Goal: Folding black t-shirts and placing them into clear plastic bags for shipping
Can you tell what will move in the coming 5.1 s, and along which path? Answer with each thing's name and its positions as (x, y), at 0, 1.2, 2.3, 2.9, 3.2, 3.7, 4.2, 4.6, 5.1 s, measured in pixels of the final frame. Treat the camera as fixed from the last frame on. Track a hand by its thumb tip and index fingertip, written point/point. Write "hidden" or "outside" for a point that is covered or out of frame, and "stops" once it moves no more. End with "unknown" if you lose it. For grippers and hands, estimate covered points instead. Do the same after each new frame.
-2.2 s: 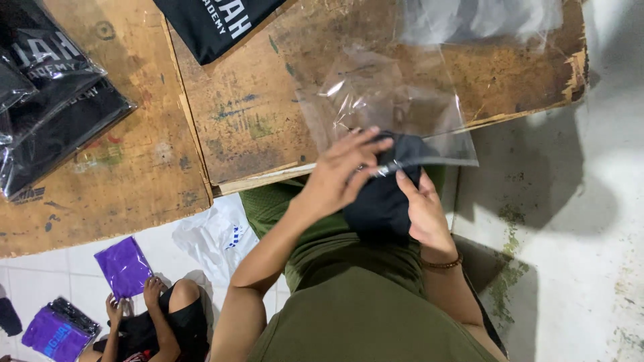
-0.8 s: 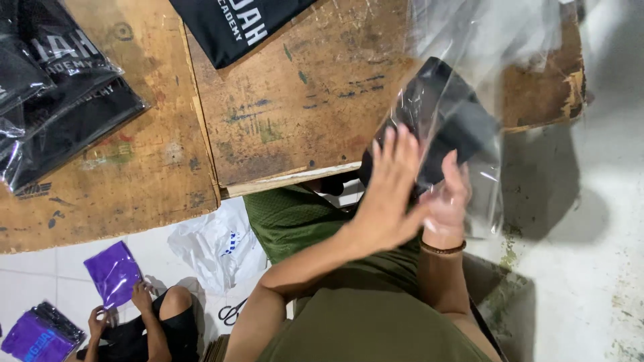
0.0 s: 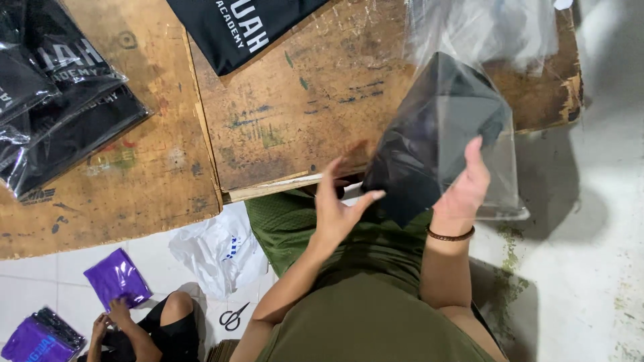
folded black printed t-shirt: (433, 139) (435, 125) (341, 122) (309, 131) (310, 132) (311, 130) (324, 113) (338, 109) (333, 111)
clear plastic bag: (448, 126) (450, 114) (336, 107) (323, 116) (320, 116) (317, 112) (323, 103) stops
left hand: (385, 198)/(359, 176) (376, 190)/(364, 175) (253, 96)/(261, 68) (253, 111)/(252, 92) (255, 114)/(252, 95) (255, 119)/(256, 100) (251, 116)/(253, 97) (251, 115)/(257, 95) (248, 109)/(256, 98)
right hand: (482, 134)/(461, 113) (511, 120)/(479, 83) (340, 100)/(360, 65) (285, 108)/(293, 74) (286, 104)/(297, 77) (311, 83)/(311, 78) (331, 86)/(318, 66) (355, 75)/(346, 58) (330, 114)/(336, 97)

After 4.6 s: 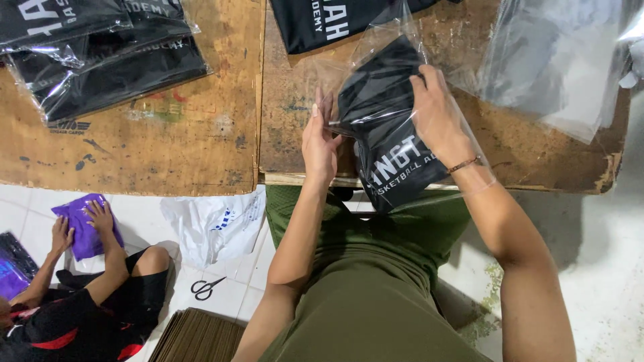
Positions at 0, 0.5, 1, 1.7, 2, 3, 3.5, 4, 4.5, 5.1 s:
left hand: (315, 108)/(320, 88) (307, 100)/(315, 90) (300, 104)/(310, 103) (414, 203)/(393, 202) (404, 187)/(396, 191) (378, 56)/(371, 32) (370, 52)/(365, 32) (337, 63)/(334, 53) (321, 127)/(309, 137) (326, 108)/(310, 109)
right hand: (419, 95)/(415, 76) (385, 127)/(395, 112) (384, 138)/(390, 134) (347, 141)/(346, 126) (336, 144)/(322, 122) (355, 150)/(377, 111) (361, 135)/(394, 104) (383, 140)/(412, 110) (389, 140)/(421, 114) (425, 198)/(428, 183)

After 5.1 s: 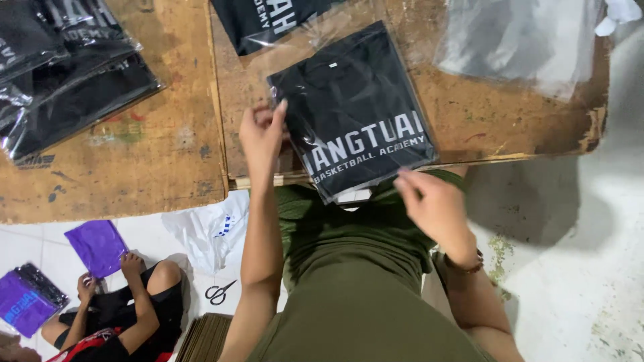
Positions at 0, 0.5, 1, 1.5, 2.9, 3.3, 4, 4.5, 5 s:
folded black printed t-shirt: (350, 111) (369, 110) (391, 121) (406, 85) (419, 88) (417, 92) (388, 170) (354, 97) (355, 112)
clear plastic bag: (346, 101) (367, 100) (394, 107) (406, 83) (416, 97) (415, 101) (391, 161) (354, 84) (355, 100)
left hand: (285, 106)/(273, 109) (321, 124)/(312, 125) (337, 130)/(332, 136) (347, 119)/(336, 122) (350, 150)/(336, 155) (348, 126)/(336, 120) (219, 153)/(287, 118) (271, 53)/(275, 54) (303, 125)/(291, 132)
right hand: (398, 184)/(400, 169) (439, 125)/(444, 128) (436, 154)/(444, 151) (451, 130)/(452, 136) (453, 162)/(451, 166) (458, 155)/(464, 152) (588, 145)/(534, 120) (422, 38)/(424, 40) (411, 105)/(417, 104)

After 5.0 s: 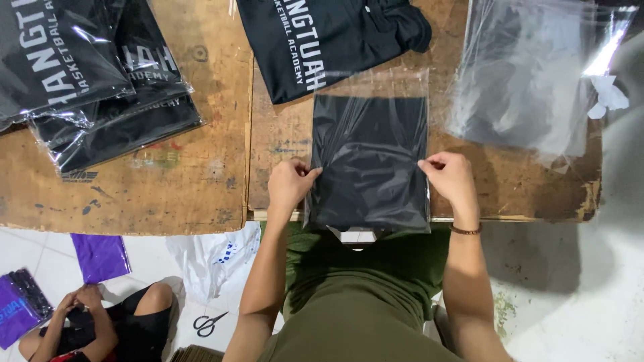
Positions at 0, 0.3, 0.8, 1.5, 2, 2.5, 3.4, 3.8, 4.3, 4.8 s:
thin clear adhesive backing strip: hidden hidden hidden hidden (339, 78) hidden hidden (364, 66) hidden hidden
left hand: (320, 168)/(308, 172) (320, 118)/(308, 121) (318, 83)/(317, 80) (315, 79)/(316, 72) (311, 80)/(313, 76) (308, 76)/(308, 73) (306, 77)/(307, 76) (302, 76)/(306, 79) (305, 83)/(308, 84) (296, 84)/(297, 86)
right hand: (419, 160)/(425, 159) (408, 137)/(419, 130) (335, 94)/(334, 87) (316, 68)/(321, 71) (358, 36)/(358, 40) (322, 69)/(320, 67) (315, 68)/(317, 69) (414, 27)/(410, 29) unknown

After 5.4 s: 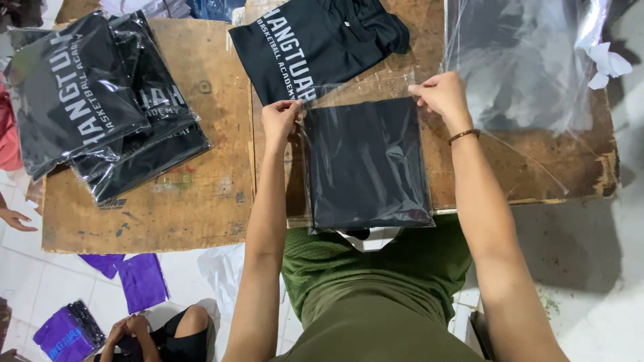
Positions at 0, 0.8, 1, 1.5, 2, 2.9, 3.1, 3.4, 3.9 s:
folded black printed t-shirt: (366, 163) (367, 165) (366, 166) (366, 166) (366, 165) (366, 164) (368, 143) (376, 86) (362, 137)
clear plastic bag: (365, 153) (366, 162) (366, 165) (366, 166) (366, 165) (366, 164) (368, 143) (376, 86) (362, 137)
left hand: (301, 104)/(299, 103) (295, 99)/(298, 106) (291, 93)/(298, 107) (303, 110)/(296, 110) (305, 118)/(290, 107) (307, 115)/(299, 105) (291, 94)/(275, 84) (260, 119)/(245, 110) (348, 142)/(341, 126)
right hand: (412, 87)/(417, 91) (416, 89)/(416, 91) (418, 83)/(415, 91) (414, 98)/(424, 90) (417, 105)/(426, 89) (411, 102)/(406, 93) (429, 75)/(427, 63) (486, 84)/(493, 71) (375, 142)/(375, 126)

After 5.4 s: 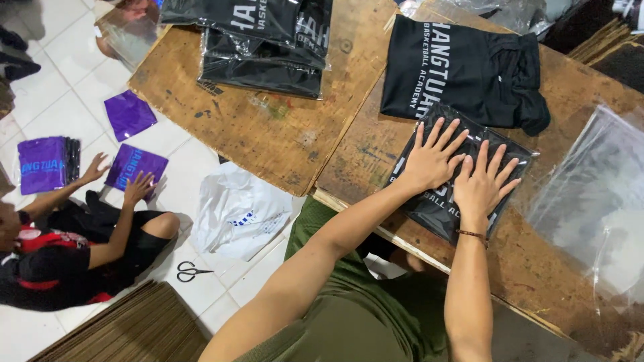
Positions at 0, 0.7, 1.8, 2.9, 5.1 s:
folded black printed t-shirt: (458, 173) (458, 173) (458, 173) (458, 173) (291, 14)
clear plastic bag: (458, 173) (458, 173) (458, 173) (458, 173) (291, 14)
left hand: (462, 158)/(468, 133) (454, 164)/(458, 139) (455, 165)/(459, 140) (455, 166)/(457, 136) outside
right hand: (468, 159)/(486, 143) (459, 166)/(476, 150) (461, 166)/(478, 151) (460, 167)/(477, 151) (471, 222)/(471, 226)

